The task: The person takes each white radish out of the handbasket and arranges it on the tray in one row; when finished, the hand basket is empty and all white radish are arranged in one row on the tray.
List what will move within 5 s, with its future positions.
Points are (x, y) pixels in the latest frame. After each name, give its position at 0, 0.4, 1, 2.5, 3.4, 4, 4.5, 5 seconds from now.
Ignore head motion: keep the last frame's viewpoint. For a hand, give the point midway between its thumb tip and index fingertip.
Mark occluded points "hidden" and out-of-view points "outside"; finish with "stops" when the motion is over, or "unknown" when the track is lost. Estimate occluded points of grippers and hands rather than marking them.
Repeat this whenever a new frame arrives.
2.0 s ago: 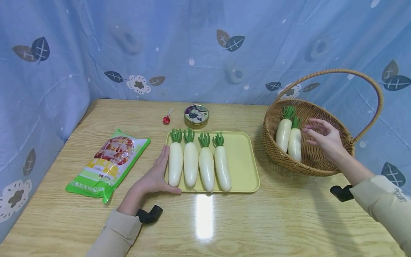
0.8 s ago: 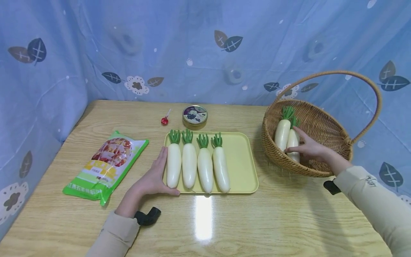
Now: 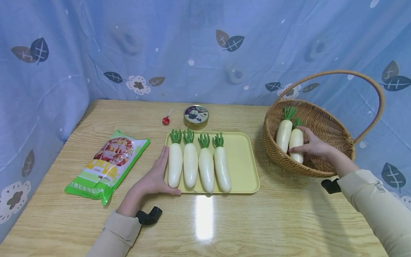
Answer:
white radish with green top: (296, 145) (298, 144) (304, 140) (308, 149) (295, 155) (281, 156) (271, 158) (260, 161)
right hand: (297, 137) (298, 135) (305, 130) (307, 136) (292, 144) (279, 144) (269, 146) (257, 151)

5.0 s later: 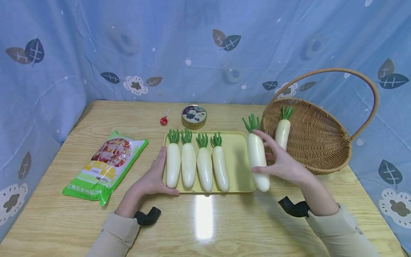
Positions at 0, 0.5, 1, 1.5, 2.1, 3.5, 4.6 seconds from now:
white radish with green top: (258, 160) (248, 163) (241, 165) (235, 167) (231, 168) stops
right hand: (255, 150) (246, 152) (238, 156) (231, 158) (226, 160) (226, 158) (236, 152)

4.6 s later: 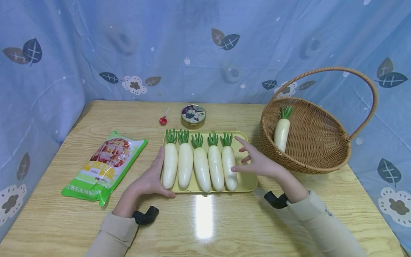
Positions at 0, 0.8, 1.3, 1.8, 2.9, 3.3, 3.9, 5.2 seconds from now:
right hand: (236, 152) (254, 140) (269, 131) (281, 125) (290, 121) (286, 126) (284, 130) (287, 132)

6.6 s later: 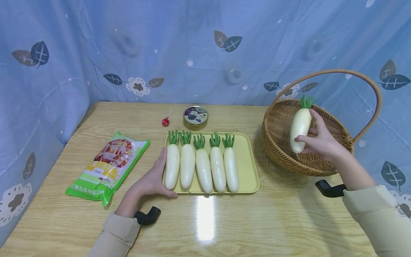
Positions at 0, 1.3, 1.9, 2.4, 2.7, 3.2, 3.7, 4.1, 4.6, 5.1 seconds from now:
white radish with green top: (300, 130) (291, 143) (274, 153) (261, 163) (254, 166) (246, 167) (245, 167) (245, 168) (246, 168) hidden
right hand: (307, 122) (299, 136) (279, 147) (264, 157) (257, 161) (249, 162) (246, 161) stops

